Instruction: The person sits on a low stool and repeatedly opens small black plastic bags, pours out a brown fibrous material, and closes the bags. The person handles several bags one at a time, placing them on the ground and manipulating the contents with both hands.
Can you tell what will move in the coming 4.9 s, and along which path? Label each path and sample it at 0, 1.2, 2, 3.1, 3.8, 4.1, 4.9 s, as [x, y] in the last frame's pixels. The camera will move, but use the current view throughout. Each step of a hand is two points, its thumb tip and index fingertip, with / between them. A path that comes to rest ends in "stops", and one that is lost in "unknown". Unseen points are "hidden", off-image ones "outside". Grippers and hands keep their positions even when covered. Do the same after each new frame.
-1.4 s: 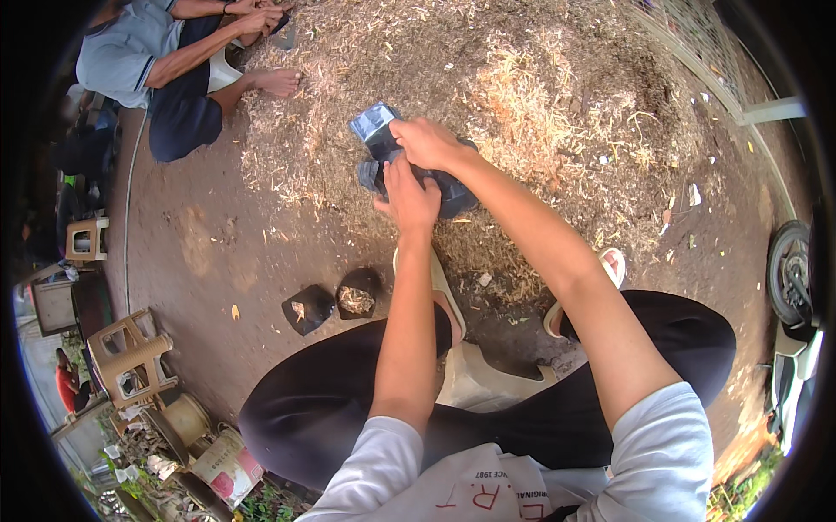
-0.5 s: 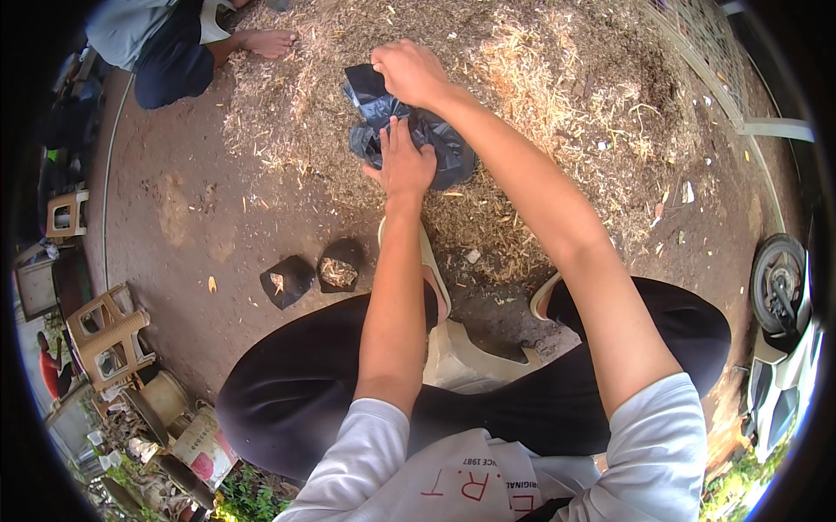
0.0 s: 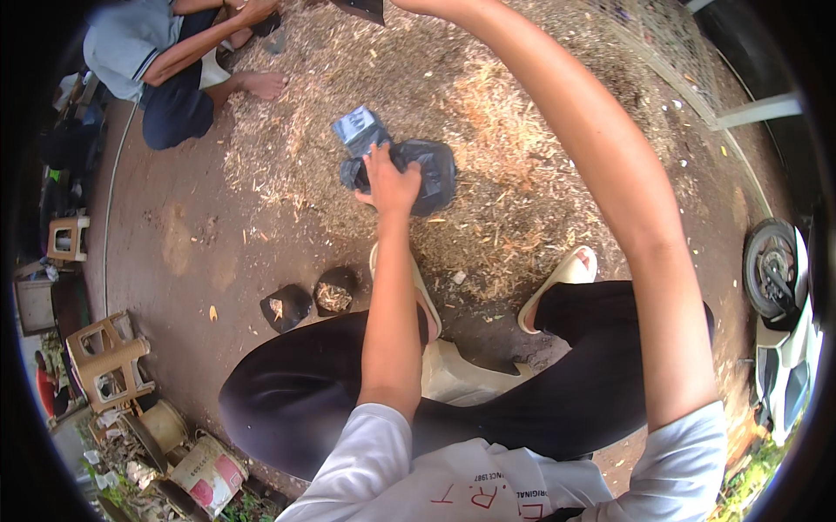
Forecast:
small black plastic bag: [362, 8] [592, 187] [581, 189] [566, 159] [588, 147] [602, 138] [594, 145]
left hand: [411, 160]/[383, 138] [620, 141]/[588, 171] [552, 168]/[552, 152] [534, 148]/[539, 123] [552, 150]/[540, 147] [571, 139]/[557, 150] [585, 174]/[566, 191]
right hand: outside [611, 168]/[603, 187] [606, 189]/[623, 188] [615, 179]/[599, 166] [616, 204]/[603, 190] [613, 177]/[589, 164] [570, 171]/[576, 160]

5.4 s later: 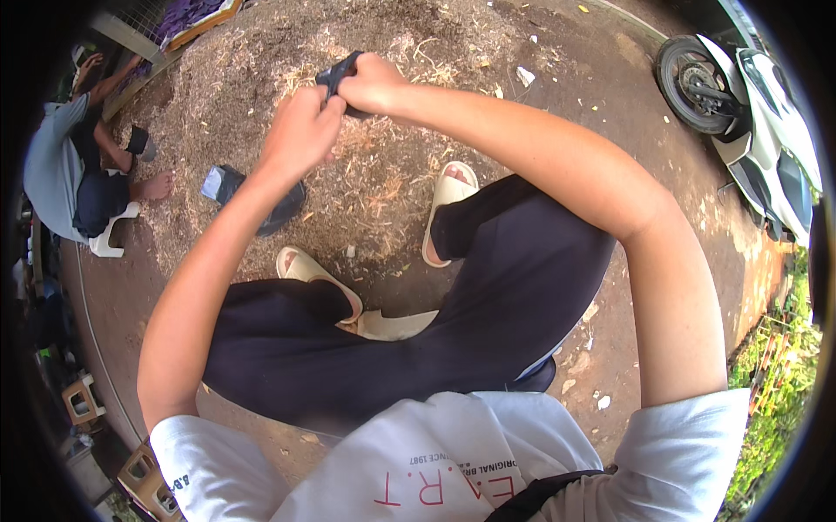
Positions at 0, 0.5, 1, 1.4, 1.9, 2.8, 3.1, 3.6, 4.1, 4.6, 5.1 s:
small black plastic bag: [340, 78] [335, 79] [346, 135] [367, 152] [361, 142] [365, 155] [356, 154] [364, 156] [364, 153] [369, 160] [371, 162]
left hand: [340, 95]/[335, 120] [323, 88]/[316, 110] [333, 146]/[329, 165] [351, 151]/[342, 151] [356, 166]/[347, 168] [345, 169]/[347, 165] [339, 159]/[336, 153] [343, 166]/[360, 138] [344, 167]/[359, 132] [345, 173]/[366, 136] [349, 178]/[364, 135]
right hand: [340, 83]/[341, 85] [327, 99]/[347, 90] [355, 153]/[362, 151] [376, 185]/[384, 183] [358, 156]/[355, 152] [364, 176]/[378, 172] [367, 179]/[364, 173] [385, 174]/[378, 170] [378, 142]/[388, 140] [384, 162]/[391, 161] [380, 163]/[389, 164]

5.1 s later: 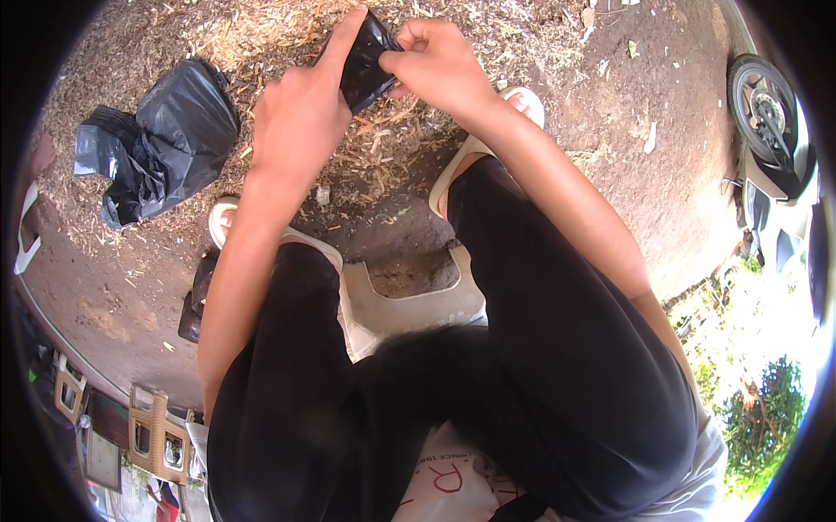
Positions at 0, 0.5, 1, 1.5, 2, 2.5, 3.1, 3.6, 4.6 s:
small black plastic bag: [367, 61] [368, 51] [186, 42] [219, 113] [227, 118] [329, 48] [312, 62] [325, 64] [321, 71]
left hand: [320, 91]/[360, 11] [336, 76]/[355, 13] [506, 109]/[546, 139] [526, 110]/[572, 172] [536, 115]/[573, 172] [334, 80]/[293, 81] [266, 64]/[259, 58] [278, 57]/[272, 54] [297, 59]/[298, 70]
right hand: [382, 61]/[400, 67] [393, 48]/[399, 62] outside/[295, 19] [276, 59]/[270, 75] [267, 65]/[253, 78] [378, 22]/[392, 43] [435, 110]/[420, 44] [442, 113]/[415, 78] [333, 82]/[322, 64]

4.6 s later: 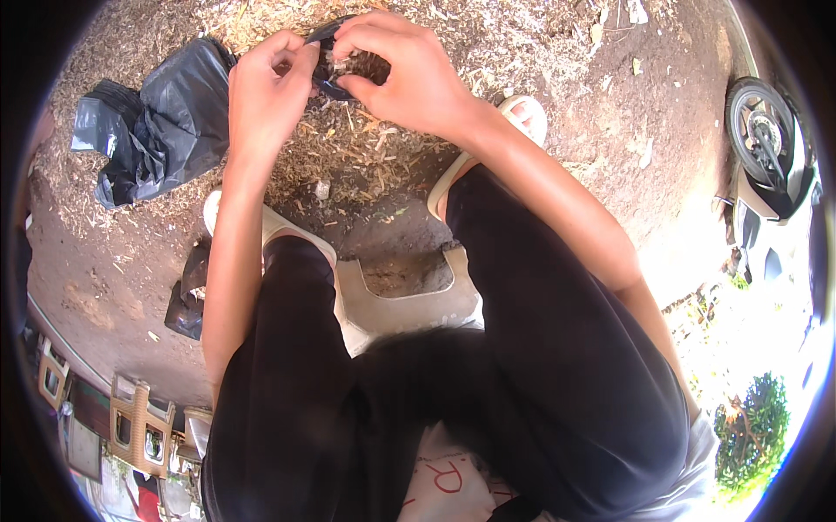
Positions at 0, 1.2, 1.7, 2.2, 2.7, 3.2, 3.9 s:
left hand: [312, 44]/[311, 56] [293, 54]/[277, 64] [301, 44]/[291, 63] [298, 42]/[287, 65] [299, 51]/[283, 72] [297, 53]/[286, 74] [292, 55]/[281, 71]
right hand: [348, 70]/[340, 51] [422, 101]/[408, 77] [380, 46]/[373, 27] [360, 70]/[338, 69] [341, 193]/[345, 187] [338, 199]/[331, 194] [451, 75]/[500, 21]

